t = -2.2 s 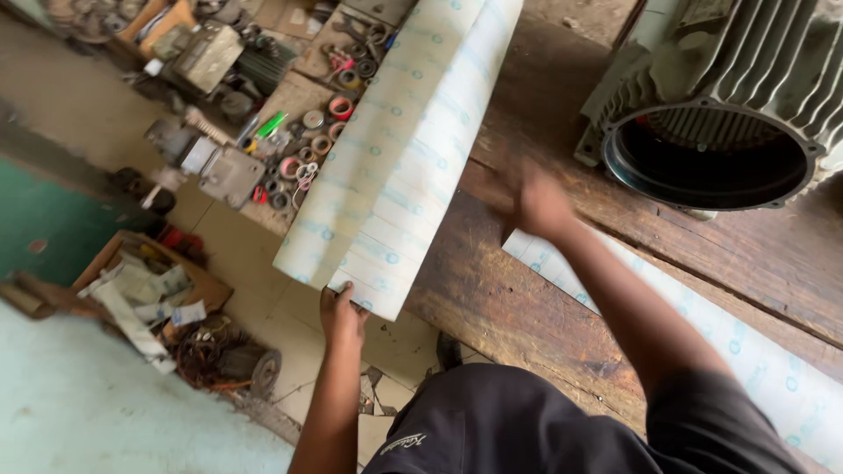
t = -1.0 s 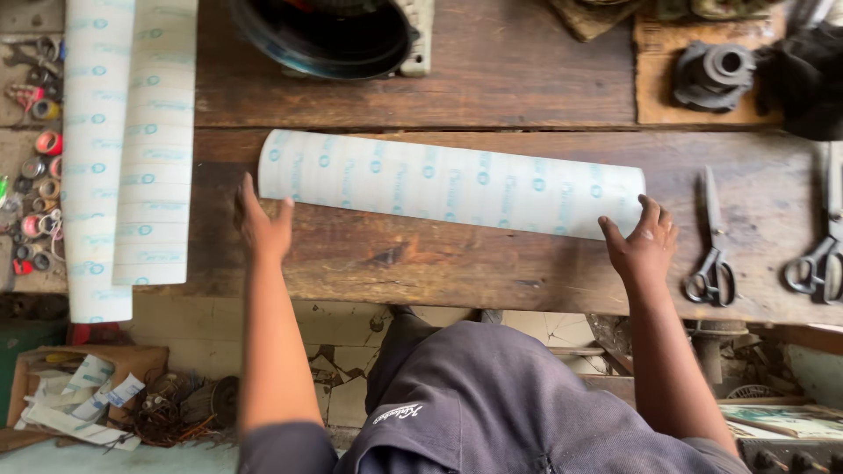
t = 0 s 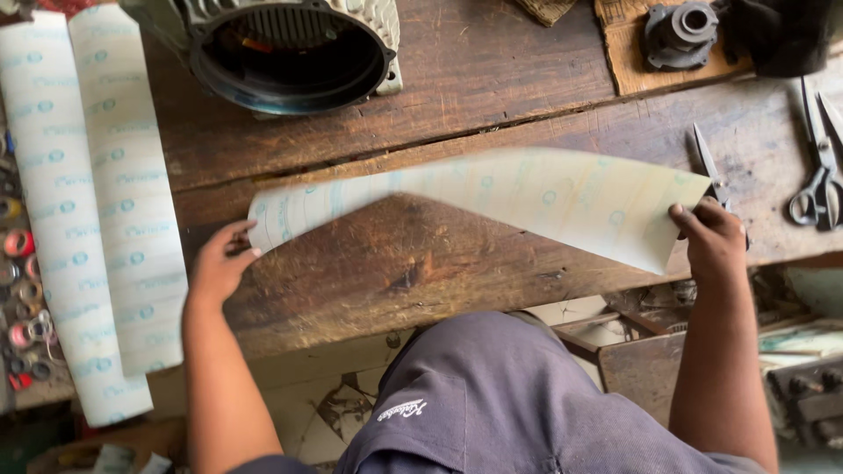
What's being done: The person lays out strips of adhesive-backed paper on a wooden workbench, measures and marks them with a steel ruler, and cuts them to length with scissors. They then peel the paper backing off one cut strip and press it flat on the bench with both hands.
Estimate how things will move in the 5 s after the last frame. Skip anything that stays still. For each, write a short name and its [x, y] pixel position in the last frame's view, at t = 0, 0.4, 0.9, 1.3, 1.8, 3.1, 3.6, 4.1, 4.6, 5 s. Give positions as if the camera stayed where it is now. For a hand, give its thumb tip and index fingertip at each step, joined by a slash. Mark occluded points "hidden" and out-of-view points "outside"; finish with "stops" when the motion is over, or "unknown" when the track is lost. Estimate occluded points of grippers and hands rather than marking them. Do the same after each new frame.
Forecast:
long white paper strip: [474, 184] [454, 189] [501, 187] [614, 168] [595, 167] [584, 175] [593, 176] [595, 178] [607, 178] [565, 181]
left hand: [257, 251]/[251, 222] [291, 185]/[259, 149] [578, 258]/[580, 240] [601, 258]/[604, 248] [605, 264]/[610, 255] [605, 255]/[605, 251] [605, 256]/[604, 253] [599, 247]/[599, 237] [601, 254]/[602, 250] [585, 248]/[590, 241]
right hand: [672, 208]/[671, 203] [633, 190]/[642, 195] [633, 225]/[639, 219] [623, 263]/[631, 254] [628, 272]/[629, 257] [618, 269]/[624, 258] [621, 260]/[629, 255] [618, 253]/[631, 248] [617, 259]/[625, 255] [613, 254]/[618, 251]

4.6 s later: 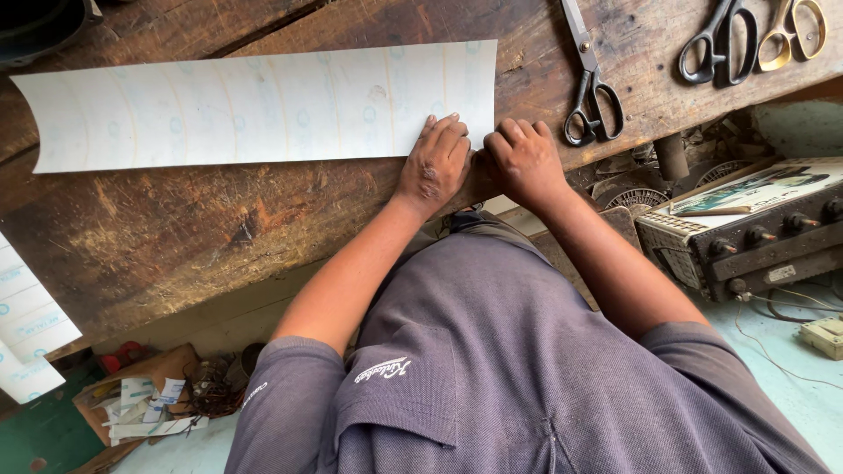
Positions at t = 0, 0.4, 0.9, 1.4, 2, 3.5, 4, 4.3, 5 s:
long white paper strip: [271, 108] [274, 111] [263, 108] [266, 110] [265, 110] [262, 105] [264, 105] [263, 105] [288, 98]
left hand: [467, 151]/[465, 146] [454, 144]/[459, 135] [460, 151]/[456, 147] [448, 144]/[449, 141] [446, 150]/[446, 145] [428, 149]/[425, 146] [418, 136]/[411, 112] [416, 152]/[412, 147] [431, 155]/[422, 132]
right hand: [485, 154]/[493, 147] [494, 144]/[500, 138] [479, 155]/[488, 148] [481, 147]/[490, 142] [469, 154]/[484, 147] [449, 157]/[459, 148] [457, 143]/[464, 142] [437, 156]/[449, 150] [462, 145]/[475, 141]

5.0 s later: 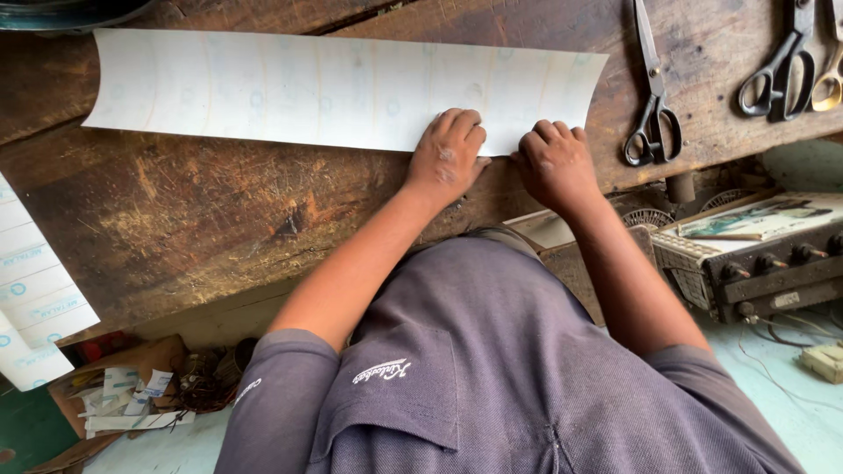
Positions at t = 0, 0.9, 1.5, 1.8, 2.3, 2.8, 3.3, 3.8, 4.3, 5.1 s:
long white paper strip: [348, 92] [356, 93] [344, 97] [350, 94] [375, 105] [376, 99] [376, 102] [393, 114] stops
left hand: [485, 162]/[480, 139] [476, 160]/[474, 138] [473, 156]/[471, 150] [480, 154]/[461, 118] [483, 160]/[482, 157] [479, 163]/[475, 146] [477, 154]/[474, 151] [476, 170]/[472, 151] [474, 161]/[472, 154] [462, 156]/[463, 151]
right hand: [516, 154]/[528, 151] [518, 155]/[529, 149] [504, 151]/[512, 150] [508, 154]/[521, 151] [503, 163]/[515, 159] [505, 159]/[518, 156] [500, 159]/[507, 156] [510, 163]/[522, 158] [498, 158]/[508, 155] [490, 156]/[500, 153]

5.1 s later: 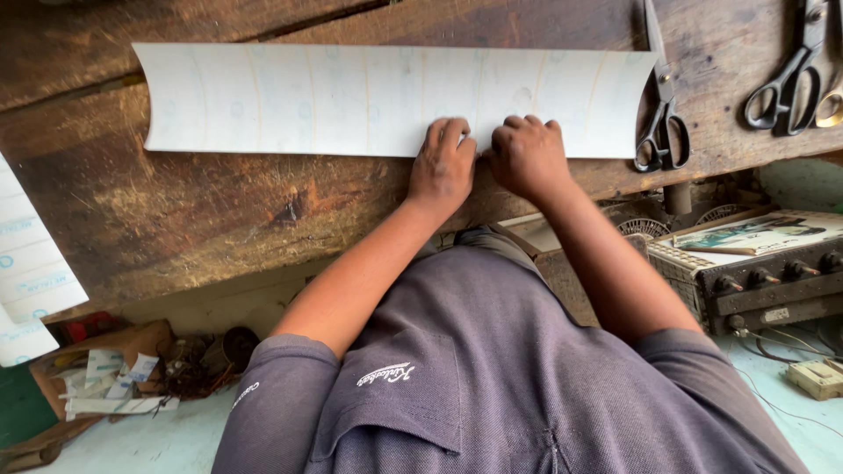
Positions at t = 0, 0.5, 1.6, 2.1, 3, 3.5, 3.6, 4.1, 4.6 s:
long white paper strip: [398, 101] [400, 95] [398, 97] [422, 101] [421, 100] [423, 105] [419, 104] [424, 103] [428, 100]
left hand: [468, 152]/[470, 148] [461, 154]/[453, 141] [444, 147]/[443, 146] [451, 164]/[440, 144] [440, 158]/[434, 137] [431, 153]/[431, 146] [427, 154]/[427, 148] [422, 155]/[419, 150] [411, 140]/[412, 128]
right hand: [496, 154]/[506, 152] [483, 156]/[497, 153] [477, 153]/[485, 151] [486, 158]/[500, 155] [478, 155]/[483, 150] [462, 154]/[473, 155] [463, 154]/[474, 155] [444, 161]/[454, 157] [455, 151]/[458, 152]

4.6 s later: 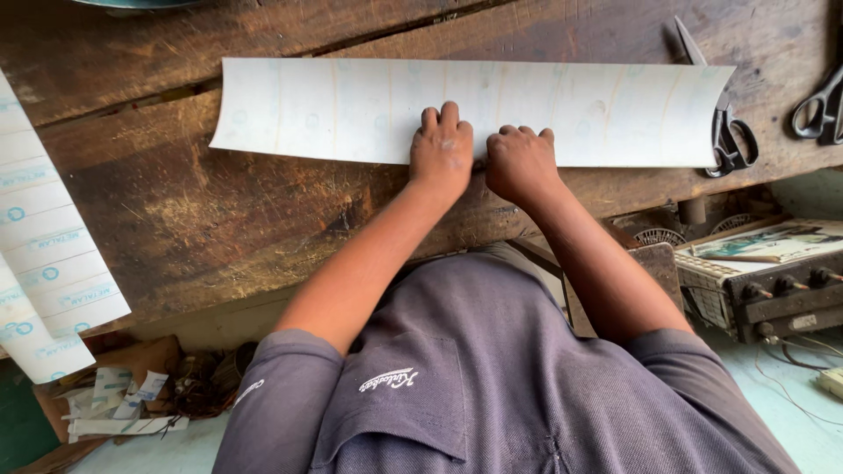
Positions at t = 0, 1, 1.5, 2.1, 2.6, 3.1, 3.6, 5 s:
long white paper strip: [474, 112] [490, 120] [488, 113] [486, 110] [489, 112] stops
left hand: [457, 150]/[458, 139] [464, 172]/[466, 166] [463, 165]/[459, 155] [458, 152]/[459, 142] [452, 161]/[455, 156] [446, 161]/[437, 142] [432, 154]/[438, 151] [419, 161]/[418, 149]
right hand: [500, 161]/[502, 162] [501, 166]/[508, 165] [487, 169]/[503, 164] [498, 158]/[503, 158] [482, 162]/[489, 161] [474, 154]/[486, 151] [463, 156]/[476, 156] [444, 163]/[453, 158]

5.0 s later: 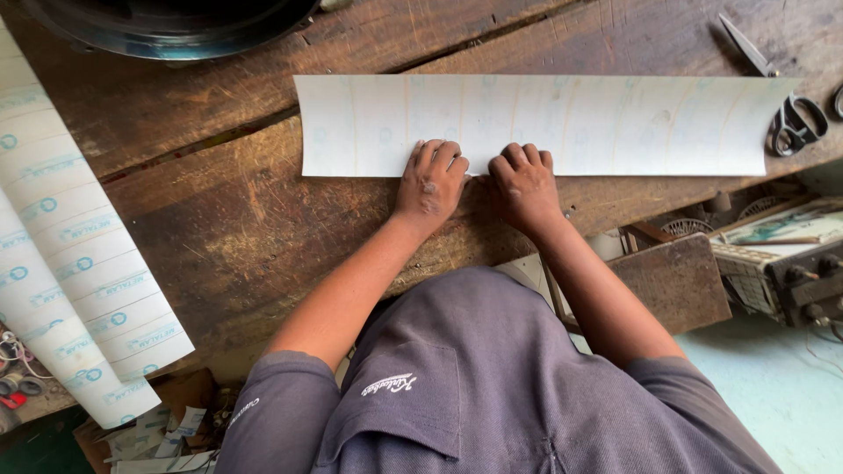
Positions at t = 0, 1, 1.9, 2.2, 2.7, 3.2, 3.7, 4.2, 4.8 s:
long white paper strip: [535, 125] [531, 124] [536, 124] [543, 124] [538, 127] [543, 123] [556, 137] stops
left hand: [463, 176]/[462, 165] [451, 171]/[448, 166] [439, 169]/[439, 168] [434, 174]/[435, 168] [427, 167]/[427, 161] [429, 164]/[407, 145] [438, 187]/[433, 178] [422, 183]/[424, 183] [422, 187]/[418, 181]
right hand: [487, 176]/[495, 171] [471, 178]/[483, 172] [461, 176]/[473, 172] [466, 172]/[473, 169] [454, 175]/[462, 167] [457, 165]/[460, 162] [464, 189]/[471, 185] [460, 182]/[468, 181] [447, 190]/[453, 183]

